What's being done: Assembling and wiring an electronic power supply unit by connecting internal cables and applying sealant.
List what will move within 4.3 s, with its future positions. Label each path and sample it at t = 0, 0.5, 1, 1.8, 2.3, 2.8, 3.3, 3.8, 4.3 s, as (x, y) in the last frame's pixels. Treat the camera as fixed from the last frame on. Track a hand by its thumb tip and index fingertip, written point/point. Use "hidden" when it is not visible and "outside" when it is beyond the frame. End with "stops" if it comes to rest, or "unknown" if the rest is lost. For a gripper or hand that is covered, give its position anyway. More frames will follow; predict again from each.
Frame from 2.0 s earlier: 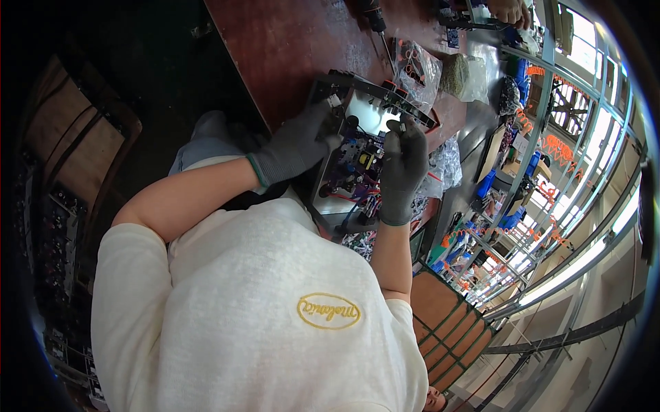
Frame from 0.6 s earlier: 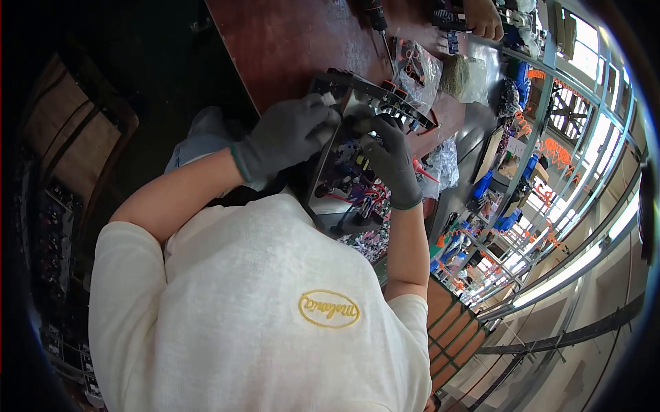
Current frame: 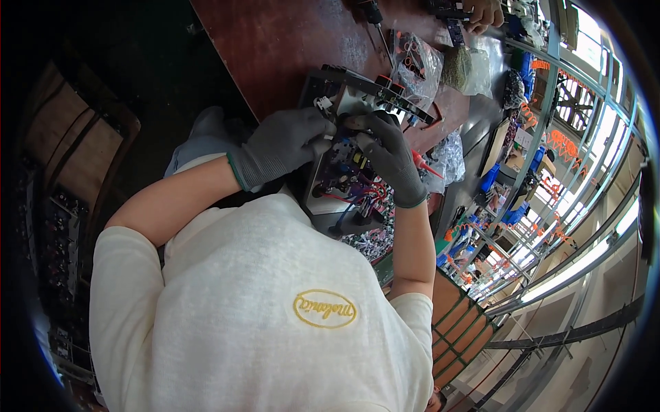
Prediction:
thin wire with white connector: hidden hidden hidden (368, 130) hidden hidden hidden (382, 122) (378, 125)
red-black wire with white connector: hidden (335, 110) (343, 91) (345, 96) (328, 109) (336, 127) (336, 124) (336, 121) (336, 118)
left hand: (326, 147)/(327, 131) (330, 117)/(337, 100) (333, 68)/(342, 69) (336, 73)/(345, 69) (308, 82)/(308, 84) (329, 112)/(333, 114) (326, 102)/(333, 94) (327, 124)/(340, 115) (316, 112)/(321, 116)
right hand: (363, 141)/(352, 123) (408, 153)/(413, 139) (359, 139)/(382, 125) (398, 140)/(407, 133) (343, 130)/(350, 115) (339, 136)/(346, 126) (350, 140)/(354, 130) (372, 132)/(371, 115) (402, 123)/(395, 110)

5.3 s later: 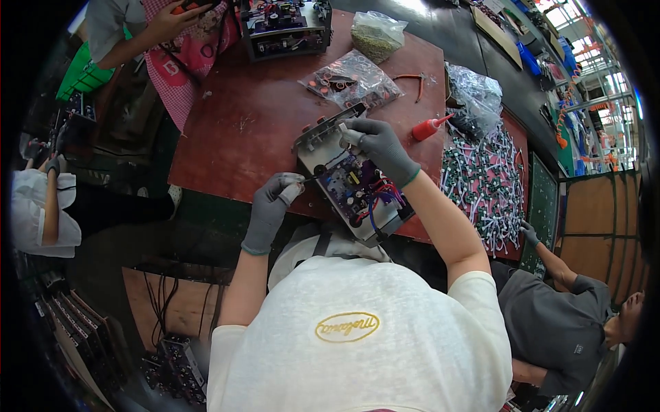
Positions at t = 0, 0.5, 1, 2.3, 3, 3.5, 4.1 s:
left hand: (294, 187)/(300, 181) (292, 185)/(297, 181) (291, 184)/(293, 180) (284, 184)/(287, 178) (288, 185)/(289, 180) (288, 183)/(286, 172) (332, 149)/(325, 112)
right hand: (342, 133)/(335, 132) (346, 141)/(352, 139) (345, 143)/(350, 140) (344, 145)/(352, 146) (344, 144)/(351, 145) (348, 144)/(356, 145) (344, 145)/(350, 145)

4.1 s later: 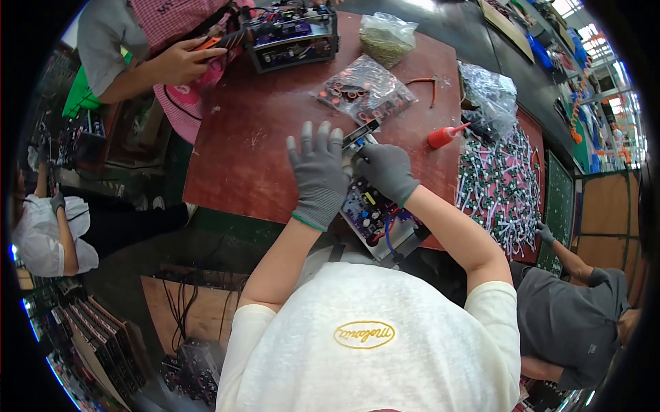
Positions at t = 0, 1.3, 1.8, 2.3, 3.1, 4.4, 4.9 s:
left hand: (347, 165)/(338, 129) (345, 155)/(335, 131) (350, 157)/(336, 132) (349, 151)/(332, 136) (343, 149)/(326, 133) (302, 165)/(282, 153) (281, 203)/(293, 187)
right hand: (360, 160)/(365, 159) (359, 159)/(365, 159) (356, 159)/(360, 158) (370, 146)/(376, 119) (350, 146)/(353, 105) (368, 156)/(361, 137) (343, 187)/(336, 182)

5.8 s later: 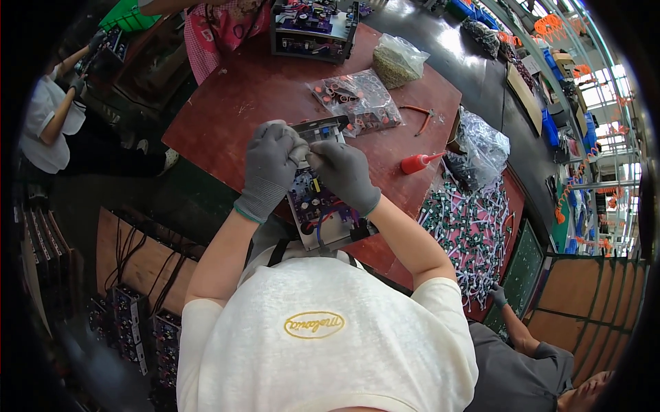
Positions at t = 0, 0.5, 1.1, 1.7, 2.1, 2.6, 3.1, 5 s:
red-black wire with white connector: (259, 166) (259, 166) (259, 166) (259, 166) (263, 172) (272, 164) (270, 167) (294, 160)
left hand: (300, 146)/(298, 138) (305, 144)/(301, 118) (305, 144)/(303, 118) (252, 133)/(251, 124) (245, 169)/(250, 156) (258, 168)/(260, 150) (262, 168)/(269, 154) (285, 157)/(281, 128)
right hand: (311, 154)/(314, 149) (319, 140)/(322, 140) (317, 140)/(324, 143) (313, 144)/(320, 144) (271, 172)/(268, 160) (279, 167)/(278, 153) (278, 173)/(273, 163) (298, 162)/(307, 161)

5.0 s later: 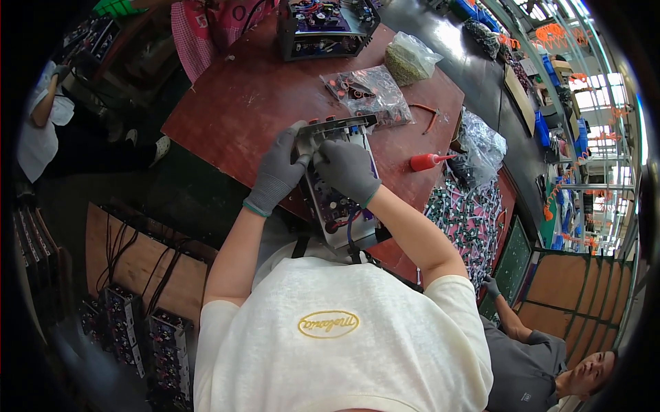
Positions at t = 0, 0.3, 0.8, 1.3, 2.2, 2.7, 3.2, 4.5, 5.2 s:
open metal power supply chassis: (339, 183) (340, 184) (342, 182) (343, 181) (338, 184) (347, 190) (348, 182) hidden (355, 185)
red sealant squeeze bottle: (423, 162) (423, 162) (423, 162) (423, 162) (423, 162) (423, 162) (435, 157) (533, 248) (449, 134)
thin wire with white connector: (347, 156) (347, 156) (347, 156) (353, 148) (355, 148) (364, 153) (360, 146) stops
left hand: (305, 153)/(302, 122) (304, 153)/(302, 123) (307, 155)/(300, 128) (345, 155)/(335, 147) (345, 153)/(335, 152) (350, 164)/(343, 155) (353, 165)/(344, 157) unknown
right hand: (318, 158)/(326, 157) (316, 158)/(323, 157) (363, 125)/(366, 127) (360, 143)/(361, 141) (357, 145)/(358, 146) (369, 153)/(370, 153) (415, 159)/(415, 153) (531, 240)/(548, 221) (445, 125)/(454, 118)

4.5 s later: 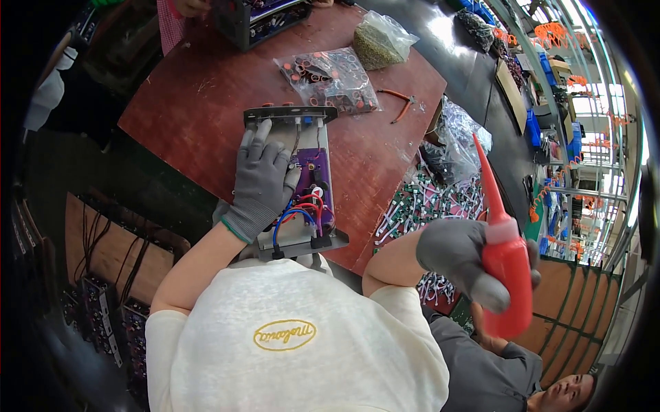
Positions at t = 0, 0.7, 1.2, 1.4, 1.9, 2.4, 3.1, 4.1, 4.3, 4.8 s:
red sealant squeeze bottle: (505, 273) (398, 123) (372, 102) (367, 101) (365, 94) (358, 91) (355, 89) (377, 105) (373, 125) (355, 136)
right hand: (501, 271)/(529, 244) (389, 110)/(409, 103) (349, 96)/(380, 87) (351, 89)/(375, 84) (342, 83)/(384, 76) (344, 79)/(374, 72) (330, 80)/(379, 69) (365, 89)/(380, 89) (350, 112)/(382, 109) (339, 122)/(362, 117)

